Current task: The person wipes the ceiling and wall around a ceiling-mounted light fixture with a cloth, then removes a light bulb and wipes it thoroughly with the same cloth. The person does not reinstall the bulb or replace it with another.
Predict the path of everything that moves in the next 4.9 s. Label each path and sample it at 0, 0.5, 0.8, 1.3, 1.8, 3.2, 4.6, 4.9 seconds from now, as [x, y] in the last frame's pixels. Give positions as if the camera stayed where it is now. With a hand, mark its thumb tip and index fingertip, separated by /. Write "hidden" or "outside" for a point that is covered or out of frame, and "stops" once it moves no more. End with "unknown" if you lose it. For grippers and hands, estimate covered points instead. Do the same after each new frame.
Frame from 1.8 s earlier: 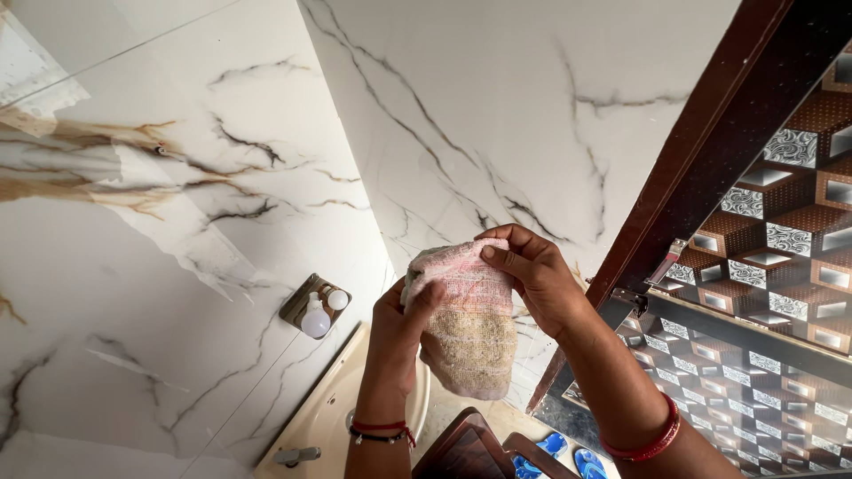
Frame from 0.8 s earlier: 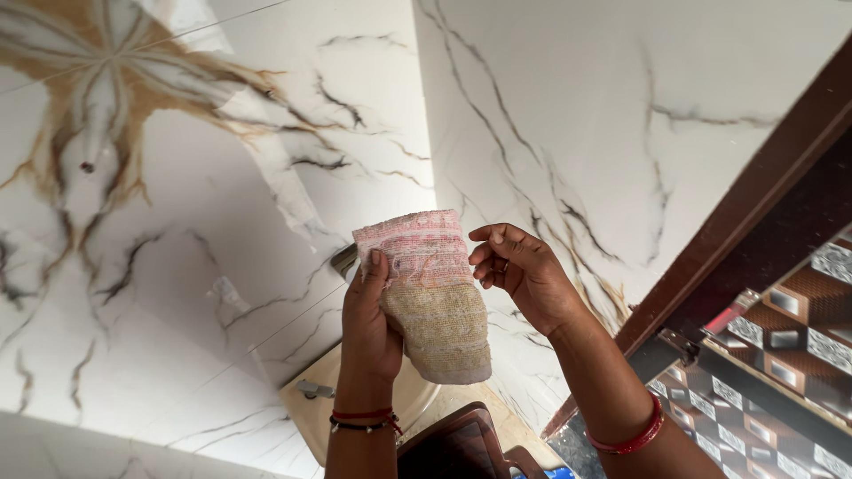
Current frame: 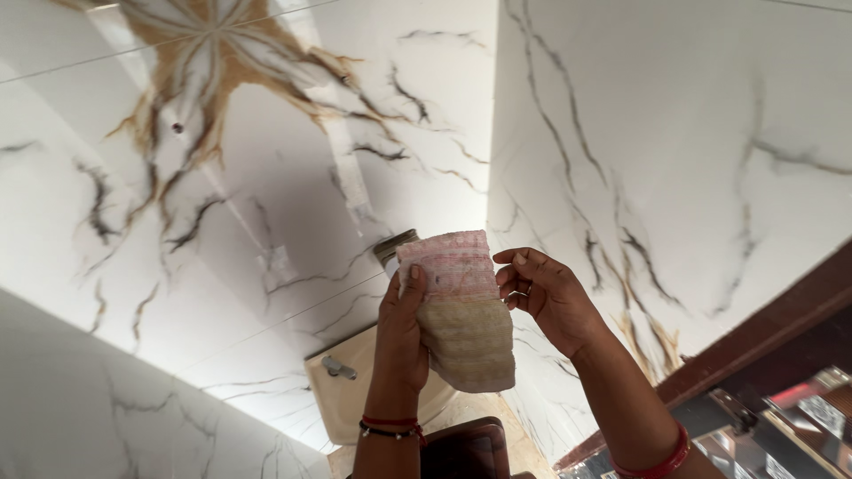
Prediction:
pink and beige cloth: [461, 309] [478, 324] [530, 314] [613, 367] [634, 410] [614, 354] [572, 354] [533, 315]
large white light bulb: [391, 266] [391, 266] [391, 266] [391, 266] [401, 255] [487, 270] [504, 294] [480, 271]
left hand: [413, 268]/[431, 258] [414, 305]/[420, 312] [394, 305]/[398, 313] [404, 282]/[378, 271] [415, 278]/[386, 259] [498, 286]/[506, 261] [470, 287]/[512, 272] [488, 284]/[508, 267]
right hand: [520, 255]/[496, 259] [483, 301]/[485, 290] [540, 296]/[541, 292] [642, 354]/[637, 346] [673, 398]/[663, 397] [642, 361]/[651, 329] [624, 318]/[577, 309] [519, 354]/[545, 309]

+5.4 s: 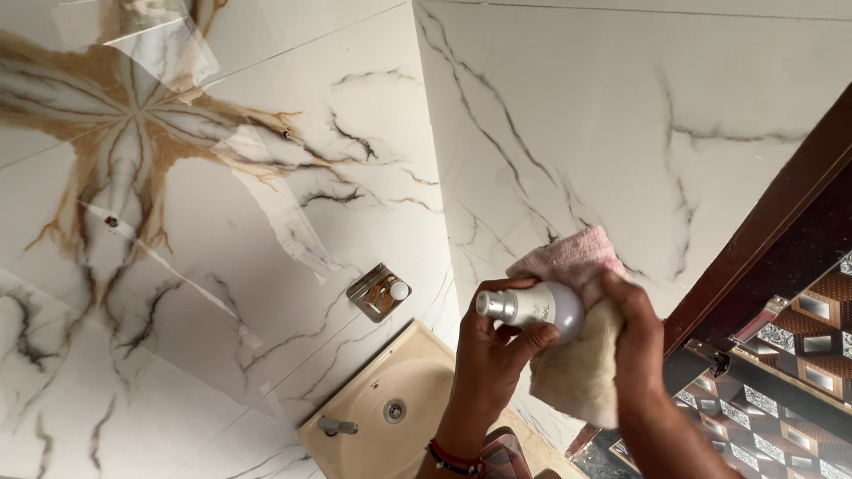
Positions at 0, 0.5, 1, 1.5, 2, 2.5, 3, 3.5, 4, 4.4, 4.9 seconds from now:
pink and beige cloth: [580, 333] [579, 310] [544, 311] [580, 328] [580, 301] [584, 304] [580, 319] [574, 309] [573, 341] [565, 307] [587, 326]
large white light bulb: [535, 307] [522, 294] [500, 280] [534, 308] [514, 290] [534, 291] [537, 296] [518, 291] [539, 305] [507, 305] [541, 307]
left hand: [552, 324]/[528, 286] [541, 307]/[537, 281] [496, 292]/[527, 271] [538, 310]/[540, 278] [515, 289]/[526, 266] [539, 297]/[542, 267] [552, 316]/[539, 271] [540, 306]/[536, 277] [550, 323]/[529, 273] [537, 324]/[535, 291] [562, 331]/[543, 276]
right hand: [614, 278]/[572, 274] [614, 307]/[589, 261] [535, 359]/[543, 304] [625, 272]/[560, 276] [594, 339]/[598, 270] [629, 283]/[591, 256] [615, 267]/[572, 254] [597, 359]/[587, 292] [636, 285]/[581, 274] [575, 355]/[572, 301] [635, 279]/[577, 261]

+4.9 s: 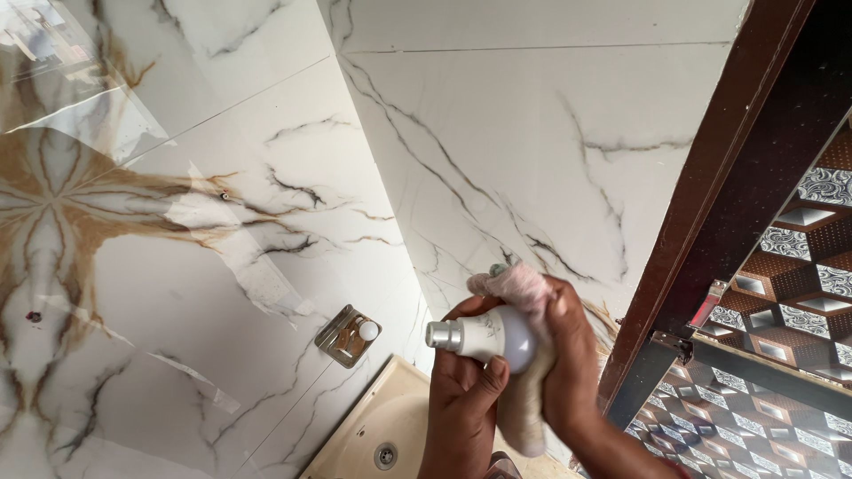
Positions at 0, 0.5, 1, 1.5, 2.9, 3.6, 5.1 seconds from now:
pink and beige cloth: [530, 349] [517, 344] [506, 339] [518, 295] [492, 334] [493, 341] [486, 329]
large white light bulb: [485, 337] [475, 337] [449, 336] [458, 345] [455, 343] [449, 342] [445, 342]
left hand: [505, 359]/[484, 304] [500, 358]/[485, 310] [476, 344]/[468, 319] [477, 360]/[463, 327] [482, 352]/[457, 335] [472, 350]/[457, 319] [457, 342]/[446, 325]
right hand: [563, 297]/[514, 285] [528, 320]/[507, 296] [500, 344]/[497, 312] [519, 321]/[501, 297] [491, 346]/[480, 317] [482, 334]/[478, 307] [480, 336]/[479, 311]

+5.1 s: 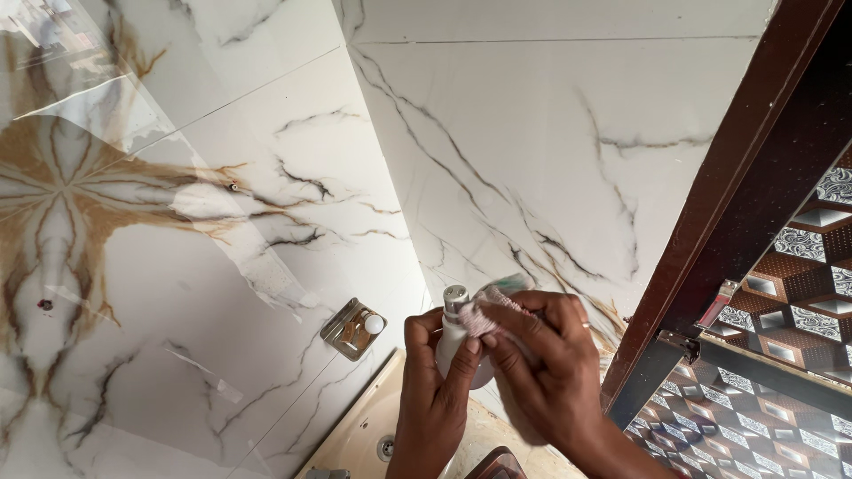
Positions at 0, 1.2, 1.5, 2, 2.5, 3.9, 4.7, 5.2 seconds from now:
pink and beige cloth: [499, 326] [498, 312] [518, 358] [483, 330] [513, 381] [494, 331] [476, 326] [488, 339]
large white light bulb: [457, 338] [465, 347] [465, 355] [446, 344] [453, 350] [463, 312] [442, 316] [445, 339]
left hand: [469, 339]/[457, 321] [443, 328]/[479, 315] [438, 331]/[478, 327] [423, 327]/[451, 317] [428, 335]/[462, 313] [473, 343]/[480, 310] [455, 338]/[464, 314] [457, 350]/[468, 318]
right hand: [494, 333]/[492, 308] [494, 334]/[488, 303] [496, 327]/[484, 303] [473, 335]/[469, 303] [480, 315]/[469, 296] [499, 361]/[508, 336] [482, 347]/[489, 317] [497, 340]/[498, 315]

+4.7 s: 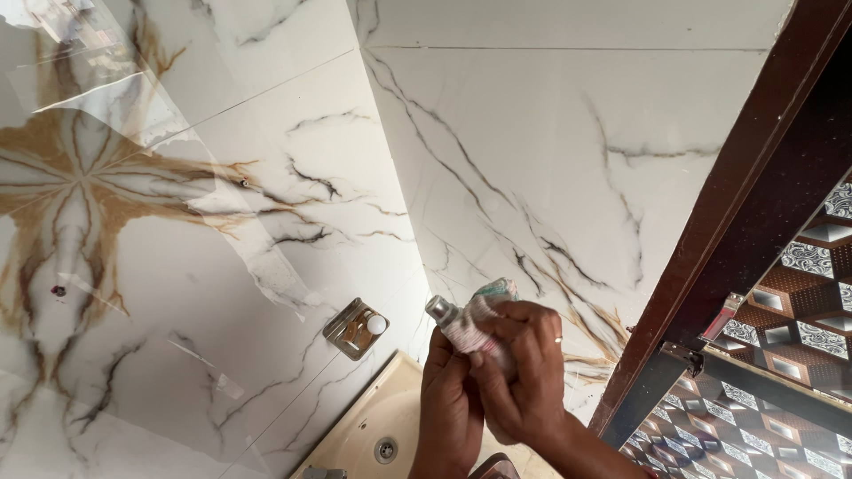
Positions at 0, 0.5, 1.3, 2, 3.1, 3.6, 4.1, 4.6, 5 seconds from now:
pink and beige cloth: [479, 327] [490, 340] [547, 454] [607, 438] [703, 407] [654, 437] [649, 434] [639, 390] [642, 422]
large white light bulb: [446, 317] [448, 339] [449, 401] [538, 366] [612, 386] [590, 358] [599, 364] [561, 345] [585, 358]
left hand: [457, 339]/[468, 315] [459, 350]/[472, 320] [411, 379]/[460, 375] [502, 342]/[550, 337] [645, 396]/[646, 362] [596, 362]/[593, 322] [586, 361]/[601, 326] [561, 337]/[589, 318] [607, 365]/[591, 318]
right hand: [484, 348]/[493, 318] [499, 341]/[502, 317] [578, 391]/[571, 379] [595, 416]/[606, 387] [726, 411]/[727, 373] [650, 451]/[683, 422] [694, 365]/[661, 340] [621, 412]/[657, 394] [675, 363]/[639, 337]

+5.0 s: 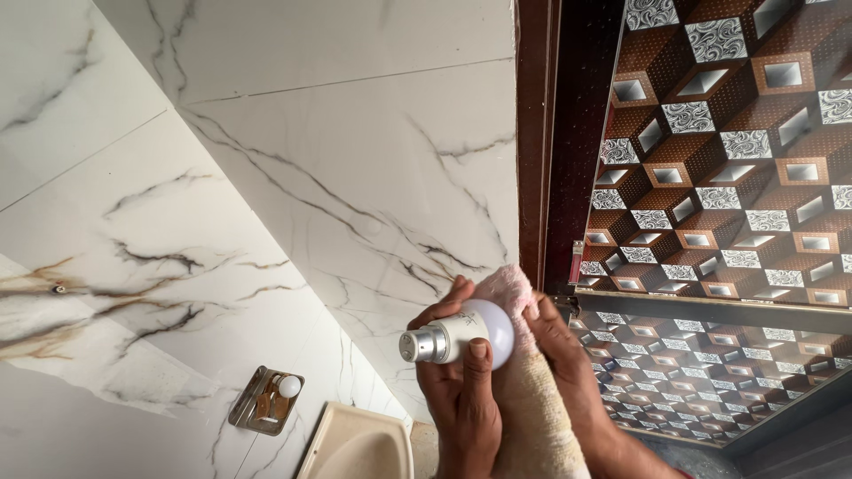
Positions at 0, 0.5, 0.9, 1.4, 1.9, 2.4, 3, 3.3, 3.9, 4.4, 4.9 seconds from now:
pink and beige cloth: [527, 373] [527, 361] [506, 383] [537, 379] [504, 376] [539, 398] [510, 341] [495, 334] [495, 337] [525, 353] [520, 340]
large white light bulb: [462, 338] [462, 336] [441, 323] [466, 337] [445, 333] [467, 338] [443, 334] [443, 334] [447, 327] [491, 338] [477, 325]
left hand: [478, 337]/[458, 302] [464, 337]/[465, 297] [450, 324]/[436, 293] [471, 336]/[460, 306] [474, 332]/[453, 306] [491, 348]/[467, 314] [424, 325]/[448, 298] [394, 355]/[471, 307] [424, 348]/[455, 340] [452, 344]/[471, 316] [500, 327]/[472, 310]
right hand: [534, 313]/[505, 303] [543, 322]/[538, 295] [508, 340]/[501, 319] [530, 301]/[507, 303] [509, 340]/[512, 317] [520, 328]/[491, 323] [518, 370]/[531, 330] [487, 394]/[490, 364] [506, 370]/[504, 330] [528, 314]/[506, 302] [519, 306]/[502, 293]

